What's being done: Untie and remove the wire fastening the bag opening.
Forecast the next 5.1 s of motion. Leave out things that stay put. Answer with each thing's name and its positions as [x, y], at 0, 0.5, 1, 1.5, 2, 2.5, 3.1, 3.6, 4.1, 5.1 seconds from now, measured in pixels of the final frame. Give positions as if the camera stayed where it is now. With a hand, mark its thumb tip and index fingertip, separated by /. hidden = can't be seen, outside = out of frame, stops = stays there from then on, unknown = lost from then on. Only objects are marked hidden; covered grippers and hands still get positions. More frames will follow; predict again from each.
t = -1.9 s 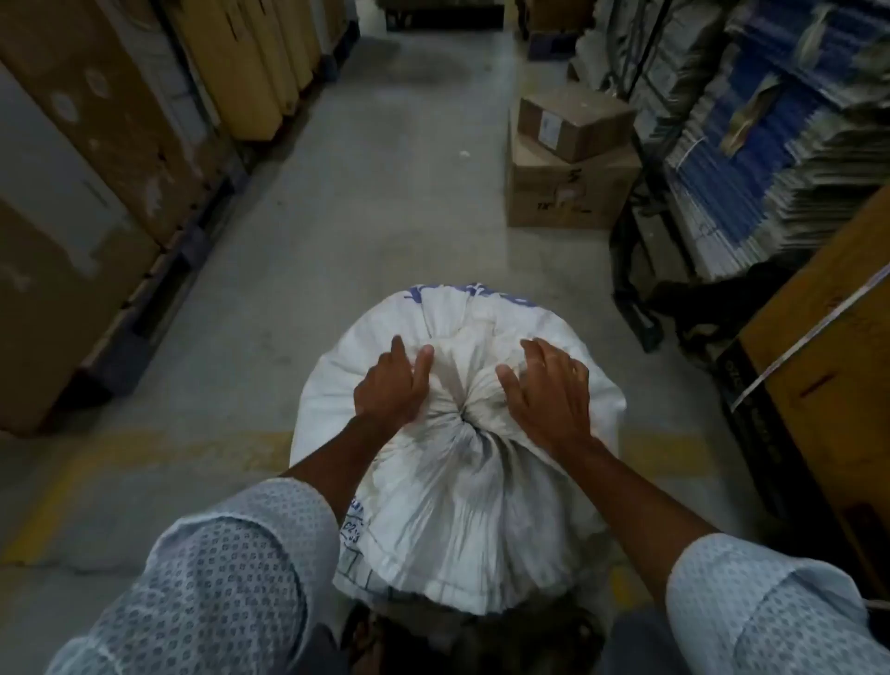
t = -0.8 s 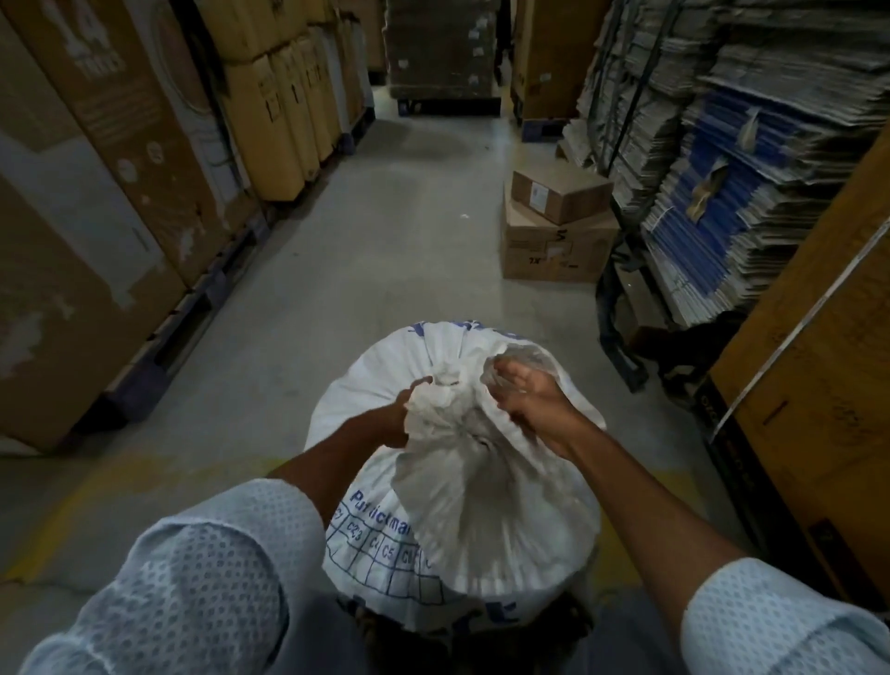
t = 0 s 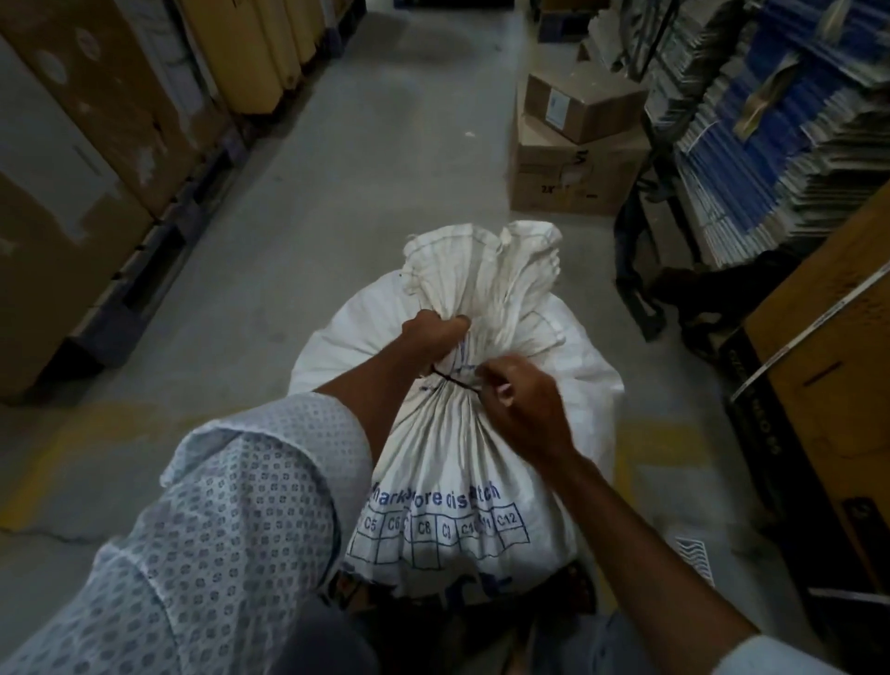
white woven sack: [456, 411] [453, 409] [450, 414] [447, 418] [445, 419] [443, 410] [492, 431] stops
thin black wire tie: [456, 380] [438, 372] [452, 381] [459, 376] [474, 393] [623, 429] [863, 585] [767, 583] [723, 589] [771, 657]
left hand: [470, 318]/[437, 326] [465, 334]/[443, 357] [443, 382]/[446, 369] [428, 371]/[429, 371] [401, 368]/[414, 368] [479, 367]/[448, 330] [789, 586]/[785, 558] [747, 601]/[754, 602] [715, 612]/[727, 617] [782, 496]/[776, 515]
right hand: [487, 378]/[480, 376] [444, 376]/[448, 372] [457, 391]/[458, 376] [491, 391]/[493, 386] [519, 400]/[522, 400] [664, 363]/[680, 362] [887, 573]/outside outside/[791, 667] [726, 668]/[729, 654] [789, 519]/[784, 549]

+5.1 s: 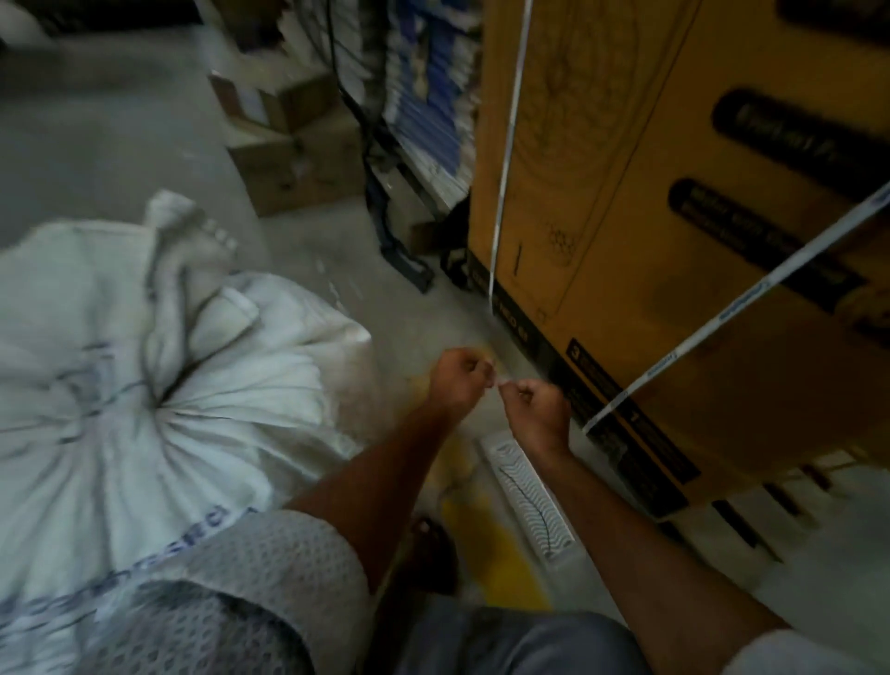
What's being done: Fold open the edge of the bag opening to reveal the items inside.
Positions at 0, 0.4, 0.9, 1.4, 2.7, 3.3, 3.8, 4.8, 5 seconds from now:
white woven sack: [153, 411] [153, 411] [169, 455] [172, 461] [171, 490] [207, 470] [182, 488] [206, 462] [223, 456]
left hand: [491, 365]/[493, 383] [207, 288]/[220, 279] outside outside outside [50, 420]/[54, 431] outside [72, 424]/[13, 354] [60, 423]/[4, 360]
right hand: [504, 382]/[508, 408] [246, 299]/[281, 345] [92, 276]/[151, 232] [124, 312]/[122, 275] [170, 397]/[169, 415] [155, 419]/[202, 395] [249, 317]/[249, 327] [169, 398]/[181, 286] [185, 381]/[219, 275]

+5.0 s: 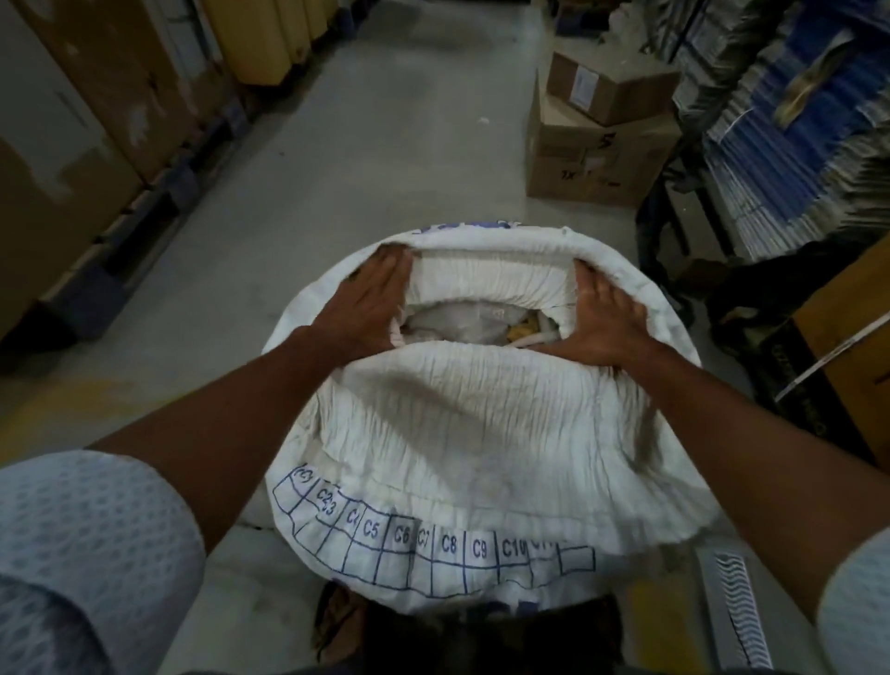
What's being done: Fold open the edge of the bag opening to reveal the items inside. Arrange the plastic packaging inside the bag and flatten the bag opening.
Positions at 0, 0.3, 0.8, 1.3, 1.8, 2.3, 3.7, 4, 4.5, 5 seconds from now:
white woven sack: [487, 418] [482, 418] [479, 445] [476, 445] [486, 442] [478, 458] [471, 442] [473, 430] [472, 433] [476, 421]
left hand: [430, 338]/[399, 262] [427, 344]/[420, 303] [410, 379]/[429, 382] [426, 474]/[413, 456] [425, 458]/[399, 409] [401, 415]/[367, 400] [299, 306]/[334, 320] [327, 331]/[334, 357] [372, 316]/[357, 298] [393, 359]/[370, 323]
right hand: [524, 346]/[584, 255] [523, 330]/[551, 284] [530, 416]/[504, 394] [481, 459]/[521, 461] [529, 473]/[538, 398] [549, 461]/[574, 416] [647, 302]/[637, 301] [611, 339]/[612, 355] [538, 305]/[535, 287] [496, 336]/[524, 281]

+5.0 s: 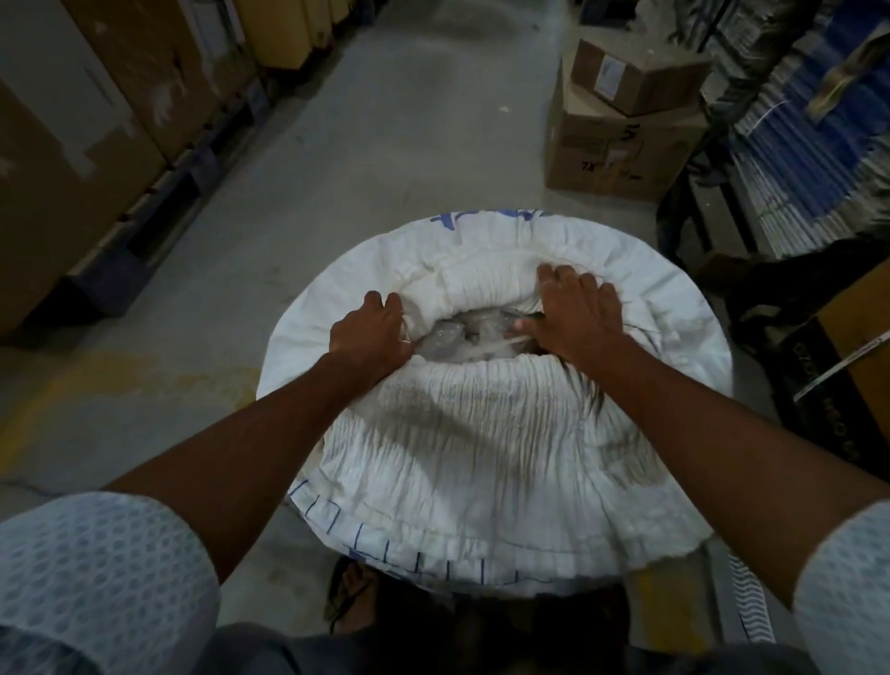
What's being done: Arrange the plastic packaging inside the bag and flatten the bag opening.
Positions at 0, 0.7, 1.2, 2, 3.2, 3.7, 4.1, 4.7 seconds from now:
white woven sack: [496, 404] [504, 419] [502, 419] [511, 412] [511, 408] [523, 417] [534, 436] [514, 453]
left hand: [416, 340]/[394, 303] [366, 288]/[379, 292] [395, 280]/[411, 294] [392, 297]/[379, 303] [537, 193]/[532, 177] [535, 287]/[547, 231] [481, 442]/[498, 393] [506, 472]/[471, 455]
right hand: [520, 320]/[549, 266] [543, 235]/[539, 227] [493, 230]/[491, 227] [486, 250]/[489, 251] [677, 257]/[683, 229] [557, 391]/[560, 344] [615, 442]/[619, 394] [604, 494]/[640, 504]

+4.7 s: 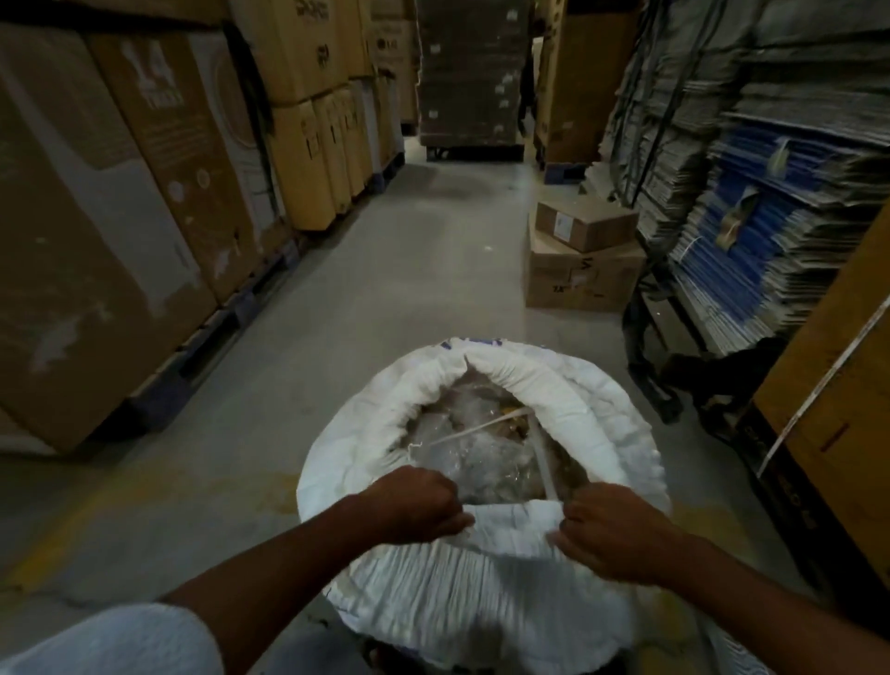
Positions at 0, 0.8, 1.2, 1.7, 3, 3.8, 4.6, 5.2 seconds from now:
white woven sack: [484, 504] [484, 495] [484, 494] [481, 498] [477, 475] [481, 484] stops
left hand: [476, 515]/[454, 510] [454, 465]/[420, 402] [475, 490]/[470, 440] [421, 558]/[446, 531] [397, 447]/[400, 384] [492, 568]/[504, 536] [438, 402]/[436, 384] [422, 438]/[408, 399]
right hand: [548, 529]/[582, 542] [535, 449]/[565, 410] [504, 484]/[509, 429] [508, 598]/[536, 574] [452, 333]/[491, 318] [540, 410]/[582, 356] [543, 465]/[552, 460] [553, 441]/[572, 409]

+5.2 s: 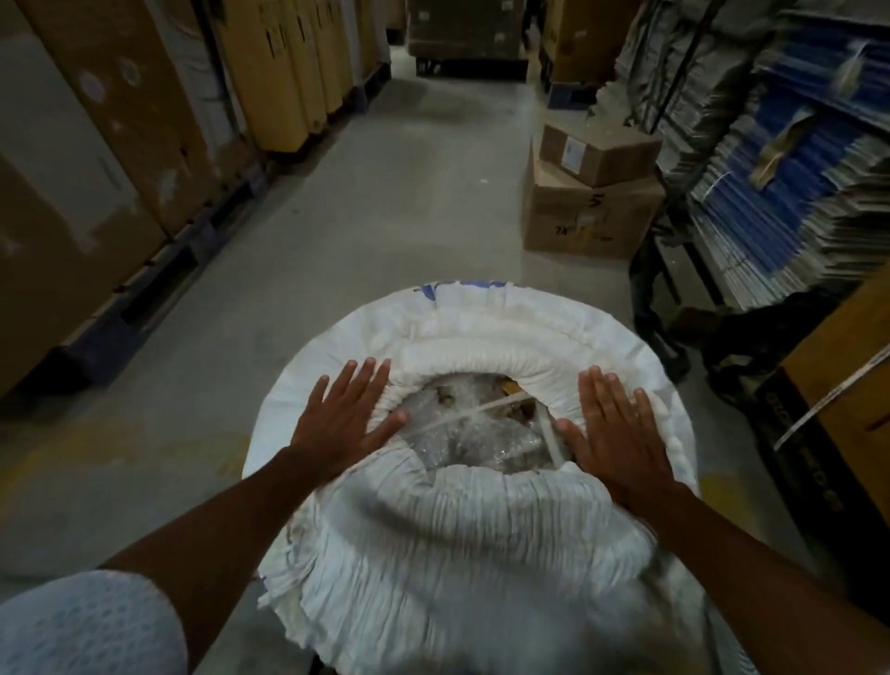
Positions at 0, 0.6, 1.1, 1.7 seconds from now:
white woven sack: [476, 480] [474, 493] [475, 511] [476, 476]
left hand: [399, 419]/[384, 365] [426, 560]/[446, 498] [424, 573]/[402, 549] [433, 405]/[406, 350]
right hand: [565, 421]/[589, 379] [542, 586]/[527, 483] [571, 612]/[568, 557] [551, 415]/[587, 371]

